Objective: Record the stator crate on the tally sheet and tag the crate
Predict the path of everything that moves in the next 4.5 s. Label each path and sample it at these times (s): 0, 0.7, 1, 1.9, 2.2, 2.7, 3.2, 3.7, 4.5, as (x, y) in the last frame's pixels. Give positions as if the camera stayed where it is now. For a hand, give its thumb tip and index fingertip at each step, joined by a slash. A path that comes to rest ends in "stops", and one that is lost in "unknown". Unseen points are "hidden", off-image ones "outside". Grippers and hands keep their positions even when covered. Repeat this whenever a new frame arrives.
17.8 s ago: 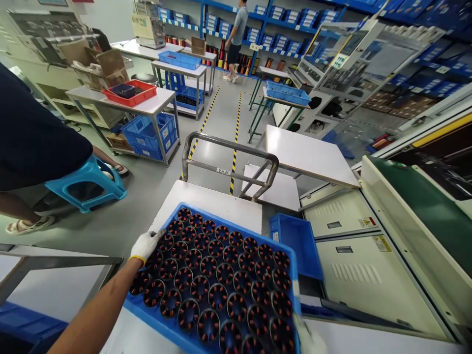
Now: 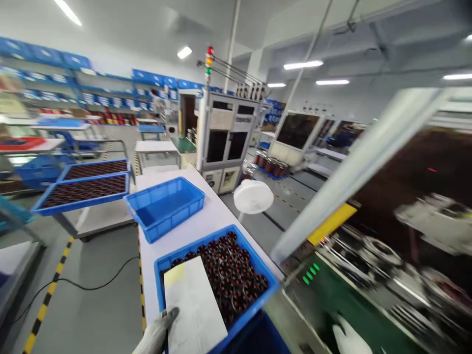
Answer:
white tally sheet with yellow corner: hidden (302, 349) (323, 337) stops
black pen: hidden hidden outside (358, 341) (386, 353) (384, 347) (383, 342) (374, 335) (373, 335)

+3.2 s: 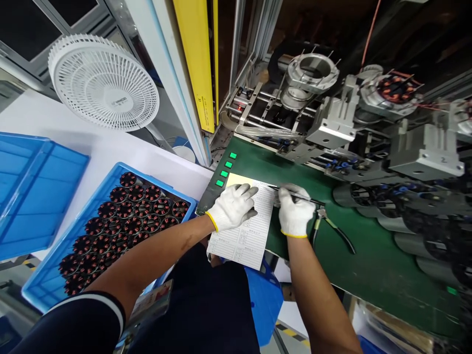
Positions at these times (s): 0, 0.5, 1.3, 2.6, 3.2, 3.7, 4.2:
right hand: (286, 188)/(286, 186) (274, 188)/(273, 186) (275, 189)/(273, 188) (277, 191)/(276, 190) (279, 190)/(278, 189) (284, 192)/(283, 191) (283, 192)/(283, 191)

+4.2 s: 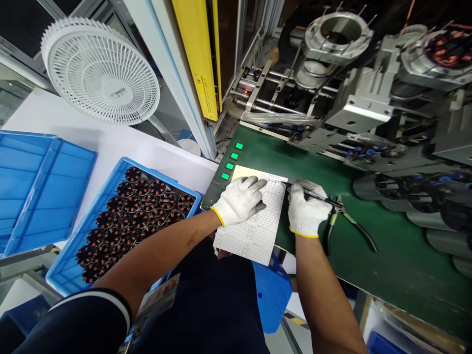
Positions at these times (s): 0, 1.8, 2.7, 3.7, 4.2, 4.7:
black pen: (313, 194) (325, 205) (301, 201) (300, 201) (304, 202) (304, 202)
right hand: (295, 185)/(294, 183) (304, 194)/(305, 194) (288, 193)/(289, 192) (285, 193)/(285, 191) (289, 193)/(289, 193) (289, 192)/(290, 191)

